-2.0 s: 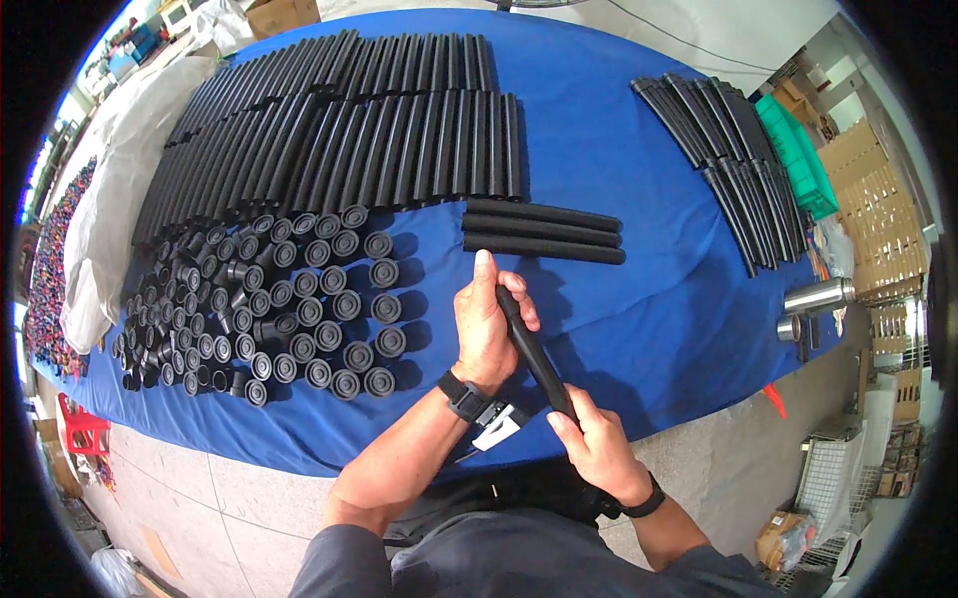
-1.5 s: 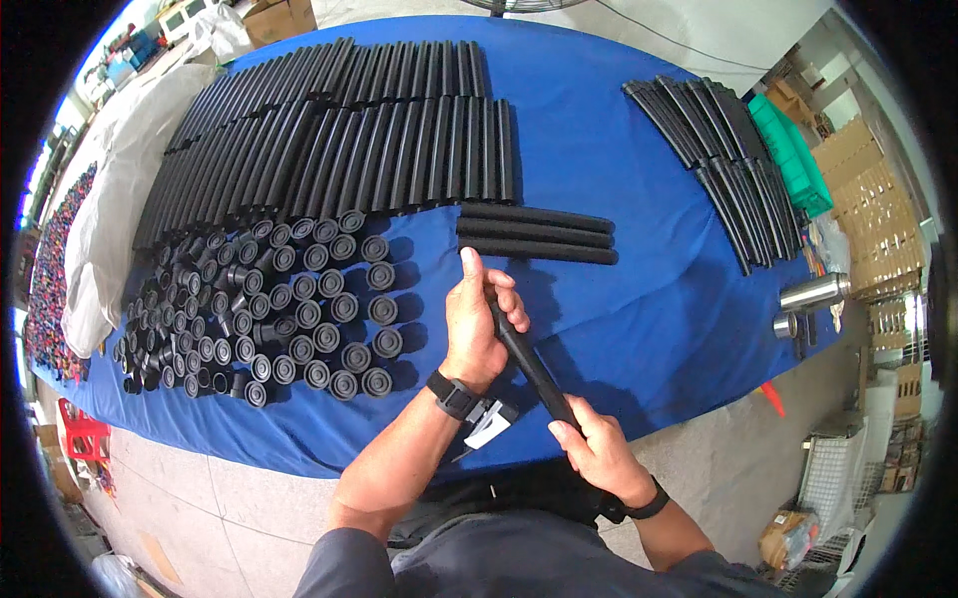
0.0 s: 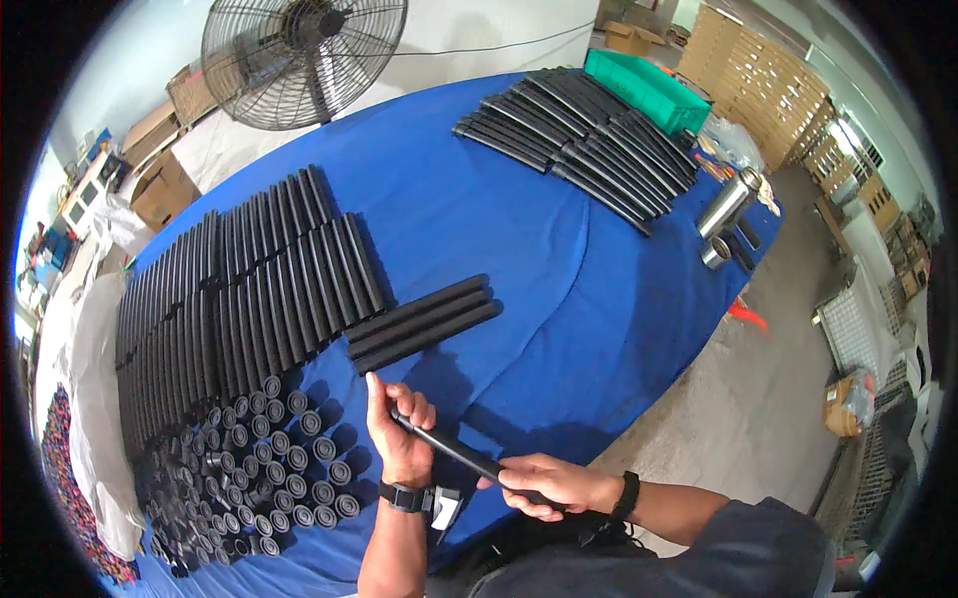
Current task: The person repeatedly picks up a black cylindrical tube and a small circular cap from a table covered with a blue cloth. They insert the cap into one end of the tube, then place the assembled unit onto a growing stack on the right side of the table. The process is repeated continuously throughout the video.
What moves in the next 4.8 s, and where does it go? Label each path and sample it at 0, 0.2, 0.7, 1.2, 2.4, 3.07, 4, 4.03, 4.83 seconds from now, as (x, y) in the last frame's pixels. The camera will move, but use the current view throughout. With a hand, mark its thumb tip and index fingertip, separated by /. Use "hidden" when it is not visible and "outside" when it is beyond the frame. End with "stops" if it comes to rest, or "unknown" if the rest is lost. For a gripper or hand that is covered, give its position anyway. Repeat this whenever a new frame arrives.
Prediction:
black cylindrical tube: (472, 459) (471, 460) (464, 461) (493, 445) (488, 442) (486, 421) stops
left hand: (361, 378)/(395, 396) (360, 379)/(391, 401) (358, 379)/(385, 402) (436, 384)/(434, 389) (428, 377)/(436, 396) (425, 365)/(435, 384) stops
right hand: (504, 472)/(482, 489) (501, 476)/(482, 489) (495, 482)/(480, 493) (523, 460)/(500, 475) (531, 468)/(511, 472) (532, 453)/(530, 430) (528, 457)/(530, 435) (528, 457)/(530, 435) (539, 458)/(538, 442)

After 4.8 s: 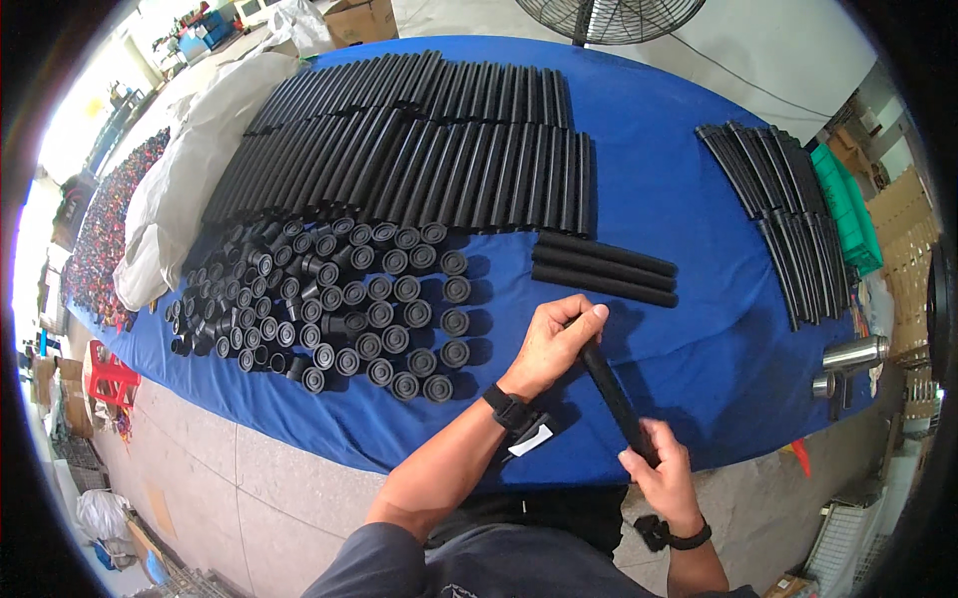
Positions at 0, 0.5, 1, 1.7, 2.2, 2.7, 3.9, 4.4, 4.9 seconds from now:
black cylindrical tube: (615, 398) (619, 399) (642, 403) (636, 403) (621, 410) (615, 400) (663, 382) (781, 158) (744, 159)
black circular cap: (573, 324) (575, 324) (605, 339) (601, 340) (582, 334) (572, 331) (608, 321) (766, 107) (724, 122)
left hand: (603, 308)/(598, 335) (612, 323)/(603, 331) (622, 364)/(632, 325) (628, 357)/(633, 332) (620, 326)/(607, 348) (613, 315)/(603, 337) (578, 309)/(575, 314) (599, 341)/(598, 328) (594, 360)/(595, 349)
right hand: (627, 451)/(632, 437) (634, 448)/(635, 440) (673, 445)/(655, 444) (640, 450)/(648, 433) (638, 455)/(637, 442) (627, 444)/(642, 421) (642, 428)/(651, 411) (781, 193)/(789, 192) (745, 176)/(754, 174)

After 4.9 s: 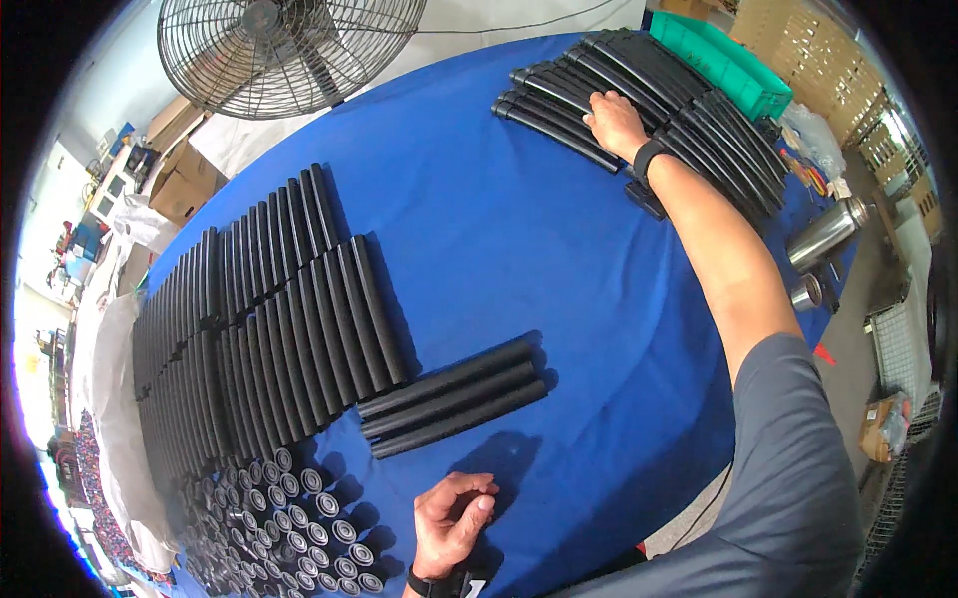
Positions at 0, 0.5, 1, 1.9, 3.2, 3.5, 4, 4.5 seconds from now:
black cylindrical tube: (573, 99) (573, 100) (572, 97) (611, 109) hidden hidden hidden hidden
black circular cap: (519, 78) (522, 78) (520, 76) (554, 76) hidden hidden hidden hidden
black cylindrical tube: (461, 420) (461, 420) (461, 420) (461, 420) (489, 469) (496, 426) (497, 439) (500, 441)
left hand: (489, 496)/(488, 481) (490, 496)/(488, 483) (489, 494)/(490, 485) (482, 471)/(485, 461) (485, 493)/(505, 459) (327, 518)/(311, 505) (379, 592)/(360, 573) (379, 590)/(366, 568)
right hand: (586, 116)/(595, 106) (594, 116)/(600, 102) (602, 116)/(602, 103) (598, 261)/(588, 267) (547, 506)/(518, 495) (539, 468)/(515, 466) (539, 484)/(514, 475) (541, 486)/(514, 477)

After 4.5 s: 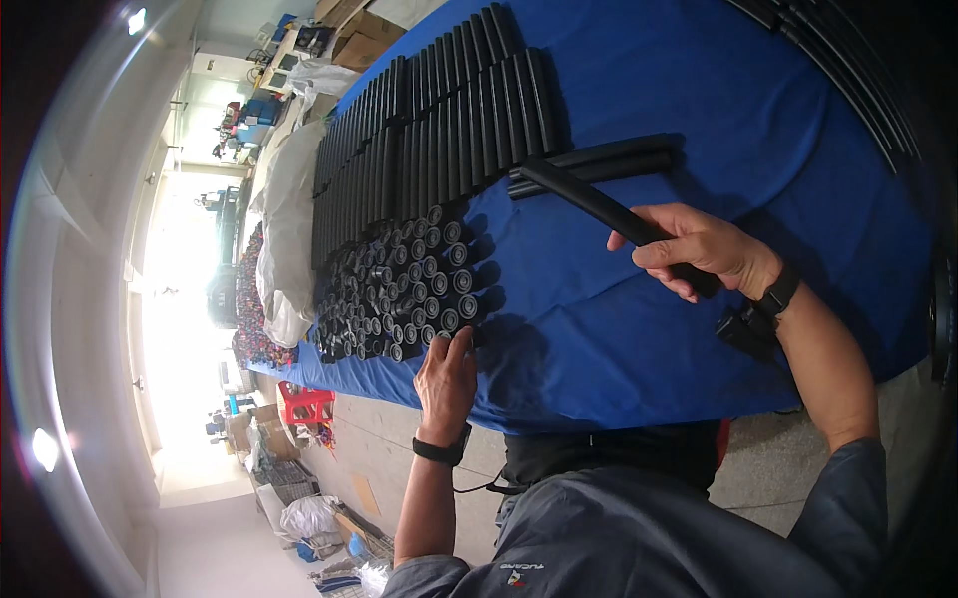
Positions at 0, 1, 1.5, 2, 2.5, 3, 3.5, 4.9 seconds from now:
black cylindrical tube: (621, 220) (659, 264) (664, 303) (653, 309) (707, 279) (615, 280) (665, 303) (717, 284)
black circular cap: (472, 339) (609, 280) (597, 325) (598, 323) (615, 315) (596, 316) (583, 317) (588, 268)
left hand: (469, 359)/(466, 331) (606, 261)/(648, 217) (595, 313)/(649, 279) (595, 307)/(644, 276) (637, 297)/(674, 262) (618, 299)/(656, 261) (601, 307)/(648, 268) (577, 215)/(605, 240)
right hand: (636, 256)/(621, 252) (675, 319)/(686, 298) (689, 341)/(712, 306) (675, 343)/(686, 312) (768, 272)/(746, 266) (697, 300)/(716, 255) (692, 332)/(711, 300) (725, 307)/(718, 299)

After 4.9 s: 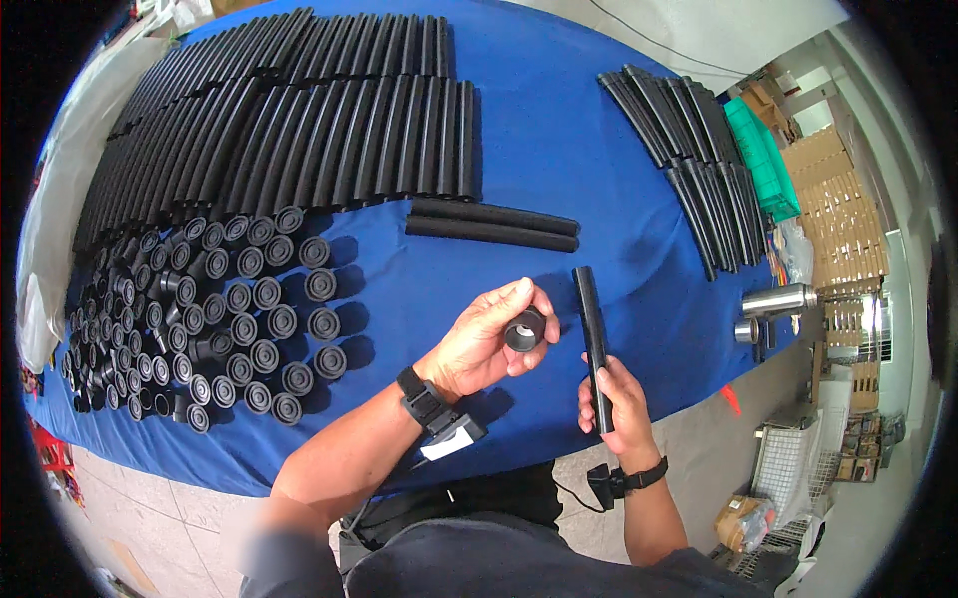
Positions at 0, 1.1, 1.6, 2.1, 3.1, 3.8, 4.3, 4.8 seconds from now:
black cylindrical tube: (594, 350) (595, 347) (594, 346) (601, 364) (515, 378) (519, 372) (506, 381) (506, 379)
black circular cap: (522, 332) (525, 319) (534, 319) (501, 298) (481, 293) (485, 304) (467, 307) (464, 299)
left hand: (518, 276)/(542, 306) (515, 272)/(547, 301) (523, 280)/(551, 296) (491, 256)/(524, 279) (465, 247)/(496, 290) (424, 235)/(503, 255) (447, 243)/(477, 297) (444, 241)/(475, 297)
right hand: (603, 367)/(586, 361) (604, 366)/(587, 357) (603, 366)/(587, 357) (608, 397)/(585, 378) (533, 424)/(518, 420) (532, 428)/(530, 411) (514, 440)/(534, 407) (512, 442)/(533, 407)

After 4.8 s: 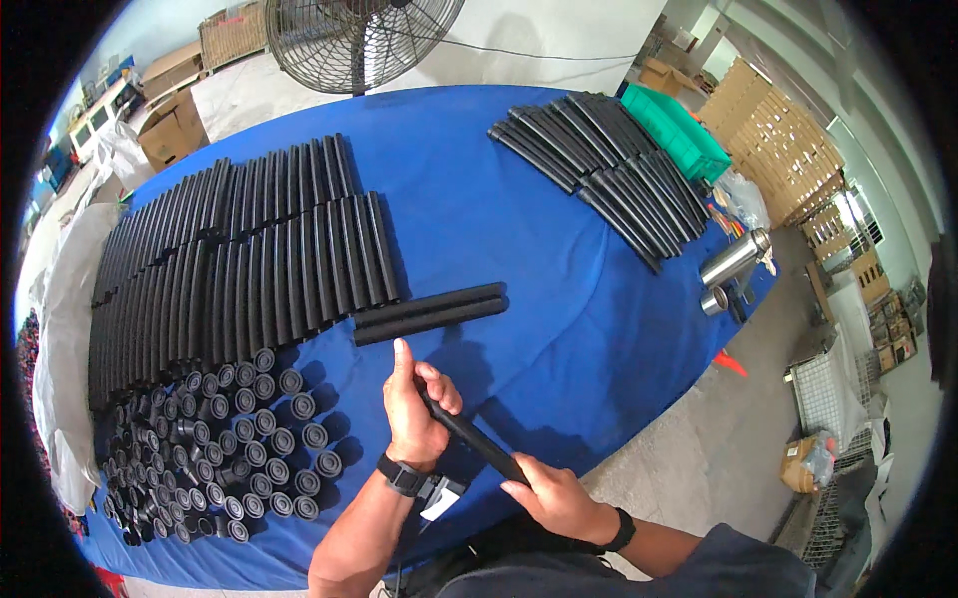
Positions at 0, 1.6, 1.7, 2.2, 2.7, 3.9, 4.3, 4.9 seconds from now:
black cylindrical tube: (476, 438) (517, 437) (518, 434) (518, 429) (526, 437) (520, 435) stops
black circular cap: (418, 384) (459, 371) (461, 369) (459, 368) (467, 374) (460, 368) stops
left hand: (386, 343)/(426, 380) (488, 373)/(483, 374) (496, 373)/(488, 368) (495, 374)/(487, 364) (502, 379)/(494, 372) (486, 359)/(484, 379) (489, 362)/(486, 378) (483, 358)/(482, 376)
right hand: (504, 488)/(513, 454) (571, 479)/(535, 479) (551, 480)/(532, 468) (550, 461)/(540, 452) (569, 447)/(534, 474) (565, 449)/(536, 469) (552, 463)/(540, 462) (560, 455)/(535, 465)

